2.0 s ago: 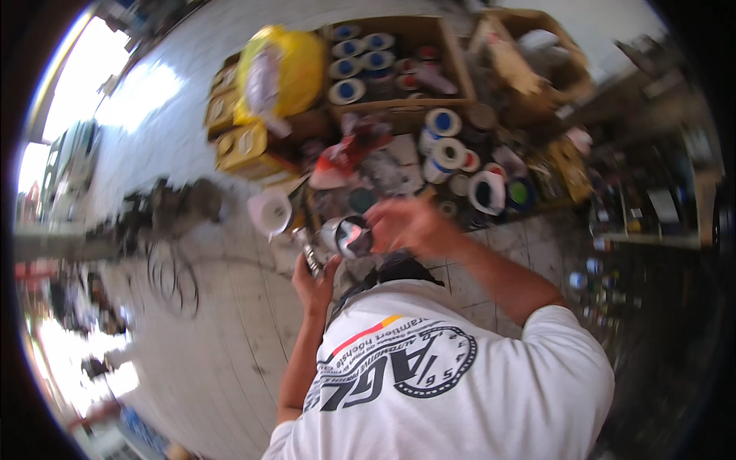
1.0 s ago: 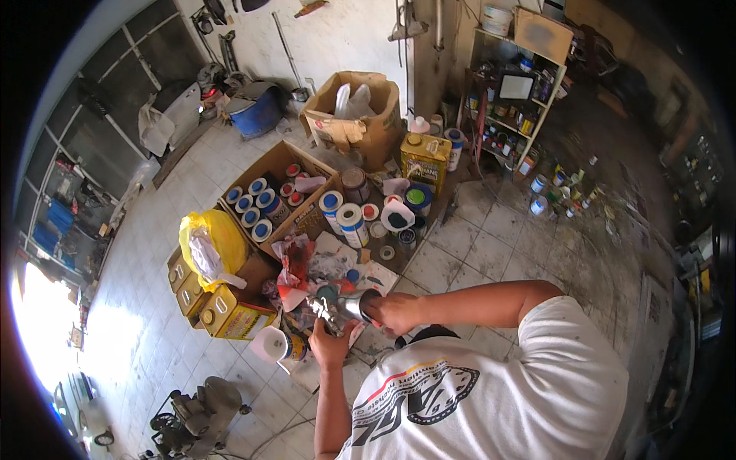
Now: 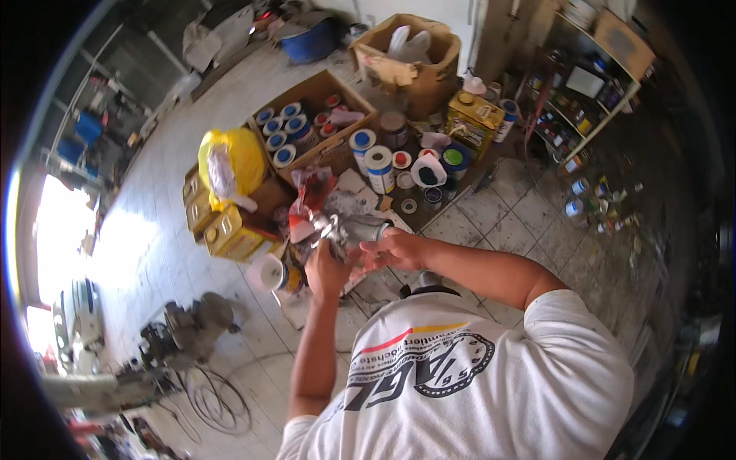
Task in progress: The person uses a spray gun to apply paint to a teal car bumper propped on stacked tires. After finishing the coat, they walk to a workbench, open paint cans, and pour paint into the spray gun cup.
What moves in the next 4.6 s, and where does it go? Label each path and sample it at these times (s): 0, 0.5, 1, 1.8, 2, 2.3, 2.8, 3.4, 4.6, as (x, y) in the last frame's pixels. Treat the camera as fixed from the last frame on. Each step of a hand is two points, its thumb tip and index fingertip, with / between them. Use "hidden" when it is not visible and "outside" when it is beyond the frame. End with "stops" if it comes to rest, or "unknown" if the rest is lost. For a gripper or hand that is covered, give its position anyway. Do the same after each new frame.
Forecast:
metal spray gun with cup: (351, 230) (348, 260) (368, 282) (363, 247) (353, 246) (353, 264) (347, 256) (346, 245) (349, 233)
paint-stained rag: hidden hidden hidden (391, 252) (386, 236) (417, 186) (408, 224) (407, 219) (414, 229)
left hand: (360, 255)/(332, 254) (357, 278)/(330, 266) (363, 291)/(347, 275) (371, 265)/(346, 262) (358, 260)/(339, 257) (342, 268)/(335, 267) (342, 263)/(345, 270) (340, 255)/(340, 262) (343, 241)/(347, 251)
right hand: (361, 259)/(362, 260) (390, 277)/(384, 269) (402, 293)/(388, 293) (386, 244)/(379, 247) (403, 233)/(392, 231) (447, 184)/(430, 179) (429, 211)/(416, 210) (427, 204)/(415, 204) (435, 217)/(423, 215)

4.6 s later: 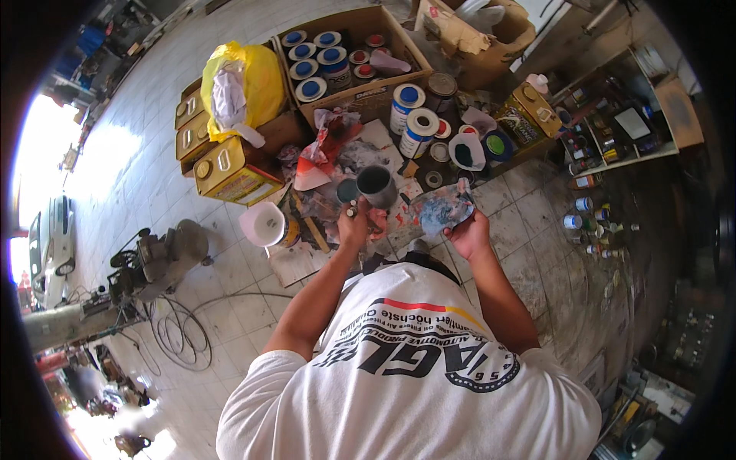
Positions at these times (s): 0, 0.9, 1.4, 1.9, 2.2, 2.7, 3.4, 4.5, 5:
metal spray gun with cup: (371, 190) (371, 143) (362, 137) (353, 159) (341, 158) (316, 167) (341, 181) (389, 200) (373, 188)
paint-stained rag: (444, 209) (464, 234) (406, 221) (412, 227) (396, 236) hidden hidden (425, 259) (425, 259)
yellow rectangular thinner can: (232, 172) (232, 172) (232, 172) (233, 171) (236, 169) (237, 172) (246, 160) stops
left hand: (363, 198)/(362, 208) (385, 157)/(355, 161) (351, 175)/(327, 161) (232, 192)/(213, 163) (235, 190)/(209, 157) (230, 193)/(227, 125) (230, 185)/(219, 122) (240, 184)/(223, 153) (245, 184)/(220, 153)
right hand: (470, 205)/(458, 198) (474, 208)/(464, 206) (366, 189)/(377, 185) (377, 204)/(388, 196) (368, 206)/(376, 203) (345, 210)/(352, 207) (352, 226)/(362, 221) (413, 240)/(416, 235) (403, 222)/(402, 212)

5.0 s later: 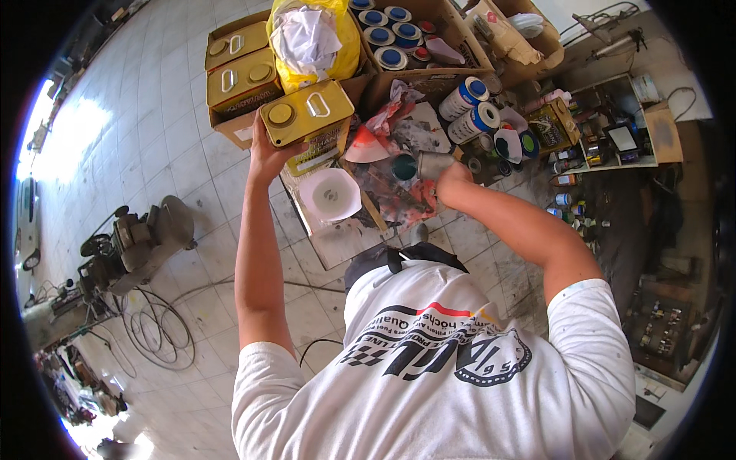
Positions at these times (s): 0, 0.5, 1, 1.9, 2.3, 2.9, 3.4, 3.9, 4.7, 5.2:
metal spray gun with cup: (434, 168) (441, 165) (420, 150) (429, 153) (455, 127) (440, 118) (439, 119) (453, 114) stops
paint-stained rag: (478, 238) (478, 237) hidden hidden (454, 191) (447, 189) (450, 191) (455, 189) (428, 161) (433, 178)
yellow rectangular thinner can: (307, 120) (324, 116) (390, 127) (392, 119) (320, 103) (285, 123) (298, 119) (311, 116) stops
left hand: (306, 145)/(270, 105) (325, 141)/(286, 97) (366, 149)/(396, 72) (351, 147)/(364, 67) (308, 140)/(269, 86) (277, 164)/(246, 123) (286, 159)/(256, 119) (291, 161)/(275, 142) (388, 186)/(400, 149) (397, 183)/(398, 154)
right hand: (460, 202)/(456, 193) (463, 199)/(464, 193) (430, 196)/(436, 196) (432, 195)/(436, 191) (444, 165)/(451, 166) (428, 159)/(436, 157) (439, 161)/(444, 164) (485, 172)/(460, 173) (412, 164)/(441, 169) (436, 185)/(442, 171)

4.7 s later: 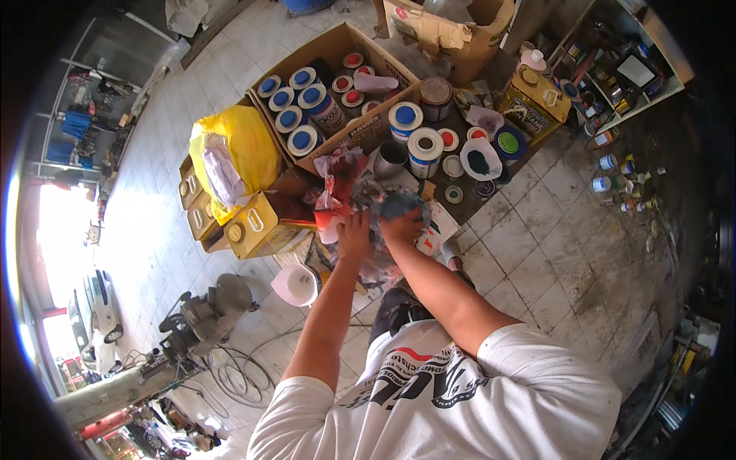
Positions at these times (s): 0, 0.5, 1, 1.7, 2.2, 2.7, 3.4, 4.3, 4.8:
paint-stained rag: (403, 207) (415, 221) (421, 227) (399, 233) (402, 244) (409, 253) (402, 225) (403, 252) (426, 226)
round teal-stained cup lid: (376, 227) (379, 226) (391, 230) (382, 216) (377, 234) (387, 228) (371, 206) (384, 227) (388, 215)
left hand: (368, 247)/(365, 209) (375, 242)/(366, 215) (394, 250)/(382, 215) (384, 227)/(373, 203) (383, 232)/(383, 200) (373, 211)/(403, 210) (349, 202)/(369, 191) (376, 235)/(396, 193) (372, 195)/(387, 195)
right hand: (385, 218)/(421, 209) (418, 229)/(424, 210) (435, 216)/(417, 215) (405, 244)/(390, 225) (412, 254)/(395, 239) (426, 253)/(399, 243) (420, 237)/(403, 223) (428, 258)/(407, 254) (432, 227)/(422, 216)

